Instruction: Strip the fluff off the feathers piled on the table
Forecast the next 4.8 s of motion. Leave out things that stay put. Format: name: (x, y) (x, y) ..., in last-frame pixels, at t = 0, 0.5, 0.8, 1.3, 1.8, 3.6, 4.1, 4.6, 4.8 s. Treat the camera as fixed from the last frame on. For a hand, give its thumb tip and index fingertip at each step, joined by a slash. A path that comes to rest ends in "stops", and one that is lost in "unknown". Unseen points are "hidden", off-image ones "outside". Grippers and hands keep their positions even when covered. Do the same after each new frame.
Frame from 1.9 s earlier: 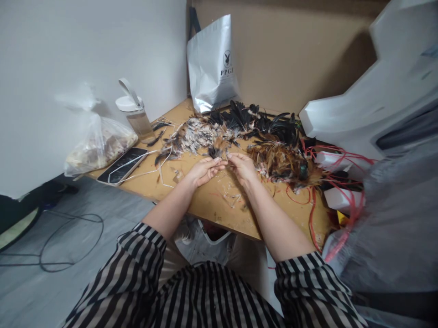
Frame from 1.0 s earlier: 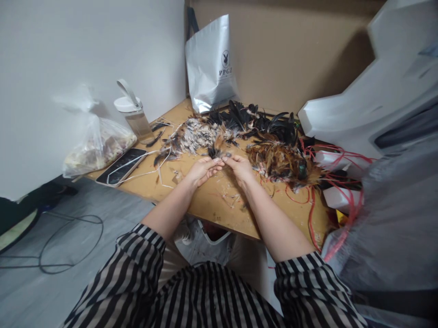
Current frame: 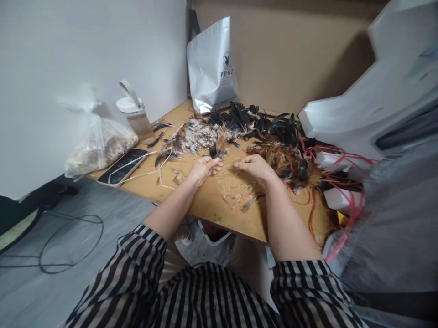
bunch of brown and black feathers: (217, 149) (222, 151) (222, 151) (214, 149) (219, 148) (227, 155) (186, 157) (148, 144) (162, 144)
small tuft of dark grey feathers: hidden hidden hidden hidden hidden hidden hidden (198, 149) (221, 156)
left hand: (220, 160)/(219, 162) (225, 164)/(225, 168) (224, 164)/(224, 167) (218, 160)/(221, 160) (222, 161)/(221, 165) (220, 164)/(221, 171) (186, 166)/(191, 169) (158, 152)/(164, 153) (170, 152)/(175, 152)
right hand: (235, 166)/(237, 168) (224, 158)/(227, 165) (223, 159)/(225, 162) (219, 165)/(221, 160) (219, 165)/(223, 161) (214, 160)/(213, 160) unknown

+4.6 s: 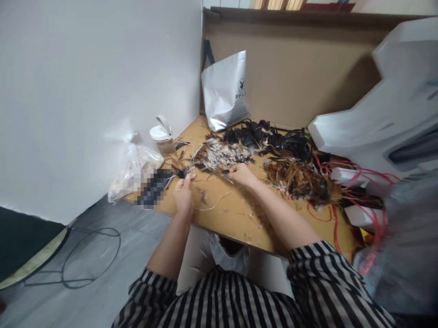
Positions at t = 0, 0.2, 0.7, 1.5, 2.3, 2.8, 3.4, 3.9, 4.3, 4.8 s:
bunch of brown and black feathers: (180, 169) (193, 169) (232, 165) (231, 167) (229, 167) (231, 167) (240, 171) (244, 173) (244, 173) (229, 166)
small tuft of dark grey feathers: (223, 170) (246, 177) (248, 187) stops
left hand: (190, 176)/(193, 176) (202, 177)/(204, 176) (240, 174)/(239, 174) (238, 176)/(238, 175) (236, 176)/(236, 175) (239, 176)/(239, 176) (245, 182)/(247, 182) (246, 184)/(247, 184) (248, 183)/(248, 185) (237, 175)/(237, 179)
right hand: (228, 176)/(231, 179) (248, 181)/(252, 186) (262, 180)/(259, 180) (277, 187)/(274, 188) unknown

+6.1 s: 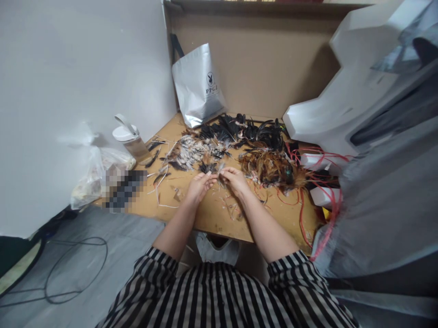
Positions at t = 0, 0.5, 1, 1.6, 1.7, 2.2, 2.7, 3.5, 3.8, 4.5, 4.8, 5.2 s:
right hand: (221, 172)/(222, 173) (224, 170)/(225, 171) (217, 175)/(219, 175) (217, 178)/(215, 174) (217, 177)/(216, 176) (224, 173)/(220, 172) (222, 174)/(218, 172) (218, 173)/(221, 175) (218, 174)/(221, 177) (228, 183)/(228, 186) (227, 179)/(226, 180) (222, 171)/(223, 172)

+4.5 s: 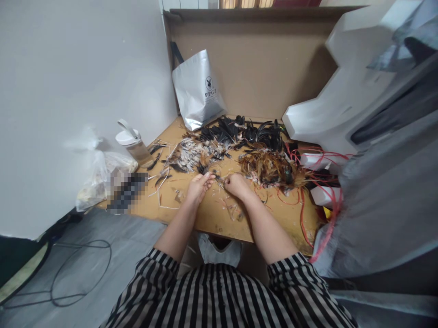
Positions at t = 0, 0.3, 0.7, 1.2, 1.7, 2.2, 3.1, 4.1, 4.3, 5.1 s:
bunch of brown and black feathers: (203, 167) (203, 166) (207, 167) (206, 166) (207, 167) (213, 169) (216, 168) (219, 171) (220, 172) (216, 171)
left hand: (210, 174)/(211, 174) (210, 174)/(211, 174) (214, 177)/(216, 177) (213, 176)/(214, 176) (213, 177)/(214, 177) (219, 180)/(218, 183) (217, 179)/(218, 181) (221, 183)/(223, 188) stops
right hand: (228, 184)/(228, 187) (226, 180)/(226, 181) (221, 172)/(222, 173) (218, 172)/(219, 174) (218, 174)/(221, 177) (217, 176)/(220, 179) (217, 178)/(219, 179) (219, 179)/(223, 181) stops

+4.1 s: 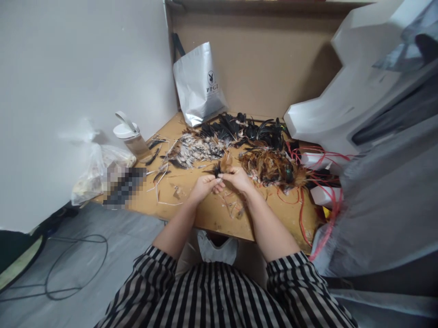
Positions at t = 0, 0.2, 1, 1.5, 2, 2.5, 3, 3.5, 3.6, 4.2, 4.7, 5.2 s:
bunch of brown and black feathers: (220, 168) (220, 168) (217, 167) (212, 165) (212, 165) (205, 161) (215, 166) (214, 166) (213, 165) (210, 163) (216, 167) (220, 169)
thin orange rubber band: hidden hidden hidden hidden (234, 182) (226, 173) (226, 178) (226, 178) (227, 178) (228, 172) (228, 177) (228, 177)
left hand: (222, 180)/(223, 185) (222, 182)/(223, 188) (221, 181)/(223, 184) (217, 176)/(218, 176) (217, 176)/(218, 177) (210, 172)/(211, 174) (219, 179)/(222, 180) (218, 179)/(220, 180) (218, 178)/(219, 180) (216, 176)/(218, 177) (220, 179)/(222, 180) (223, 182)/(222, 184)

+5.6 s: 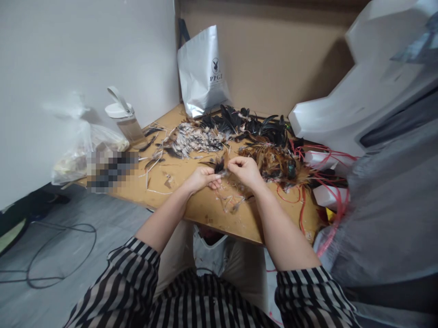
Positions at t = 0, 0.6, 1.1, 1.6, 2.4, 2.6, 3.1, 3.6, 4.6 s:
bunch of brown and black feathers: (221, 164) (210, 154) (201, 148) (210, 152) (211, 152) (203, 149) (207, 152) (211, 152) (195, 147)
thin orange rubber band: (226, 170) (223, 165) (220, 164) (222, 161) (224, 163) (222, 161) (219, 166) (218, 165) (213, 161)
left hand: (222, 177)/(220, 181) (214, 166)/(214, 168) (208, 160)/(207, 164) (216, 166)/(217, 166) (215, 167)/(217, 167) (210, 162)/(212, 164) (214, 163)/(216, 169) (217, 166)/(210, 172) (207, 158)/(206, 162)
right hand: (229, 165)/(227, 169) (231, 165)/(230, 166) (229, 164)/(229, 166) (227, 159)/(227, 159) (229, 158)/(230, 159) (230, 158)/(231, 160) (223, 166)/(223, 168) (220, 166)/(219, 168) (219, 164)/(219, 166)

